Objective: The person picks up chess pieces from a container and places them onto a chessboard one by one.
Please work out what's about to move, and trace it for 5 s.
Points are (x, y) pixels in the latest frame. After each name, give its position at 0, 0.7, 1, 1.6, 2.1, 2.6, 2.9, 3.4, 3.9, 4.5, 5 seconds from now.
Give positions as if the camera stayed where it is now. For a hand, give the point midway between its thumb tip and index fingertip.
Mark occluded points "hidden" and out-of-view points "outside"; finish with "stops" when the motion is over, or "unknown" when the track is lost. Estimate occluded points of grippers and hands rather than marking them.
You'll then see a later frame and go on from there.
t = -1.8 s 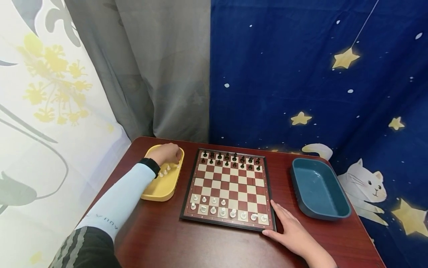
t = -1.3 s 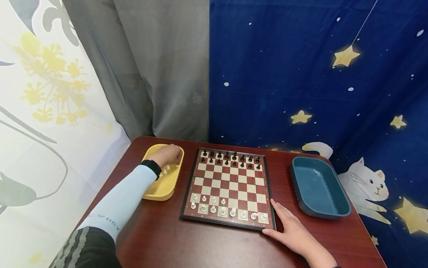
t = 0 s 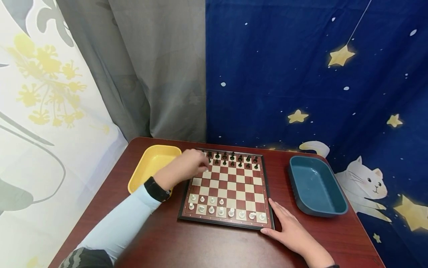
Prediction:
left hand: (212, 169) (236, 200) (236, 202) (236, 201) (211, 167) (175, 155) (170, 164) (167, 163) (166, 154) (204, 157) (242, 183)

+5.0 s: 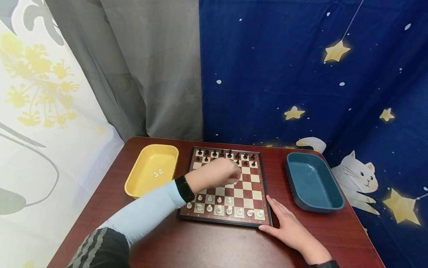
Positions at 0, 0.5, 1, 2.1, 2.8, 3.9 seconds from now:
white chess pawn: (160, 171) (160, 171) (160, 171) (160, 171) (160, 171) (162, 162)
left hand: (240, 181) (245, 199) (245, 202) (199, 161) (164, 166) (163, 161)

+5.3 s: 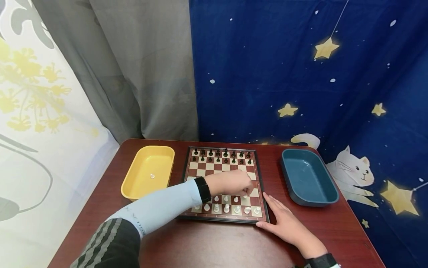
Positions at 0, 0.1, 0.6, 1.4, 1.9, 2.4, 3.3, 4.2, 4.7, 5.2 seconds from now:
white chess pawn: (152, 176) (152, 176) (152, 176) (152, 176) (152, 176) (153, 174) (171, 157) (254, 191) (255, 199) (255, 200)
left hand: (250, 193) (249, 194) (249, 199) (215, 161) (161, 165) (156, 175) (175, 158) (257, 191) (260, 198) (261, 199)

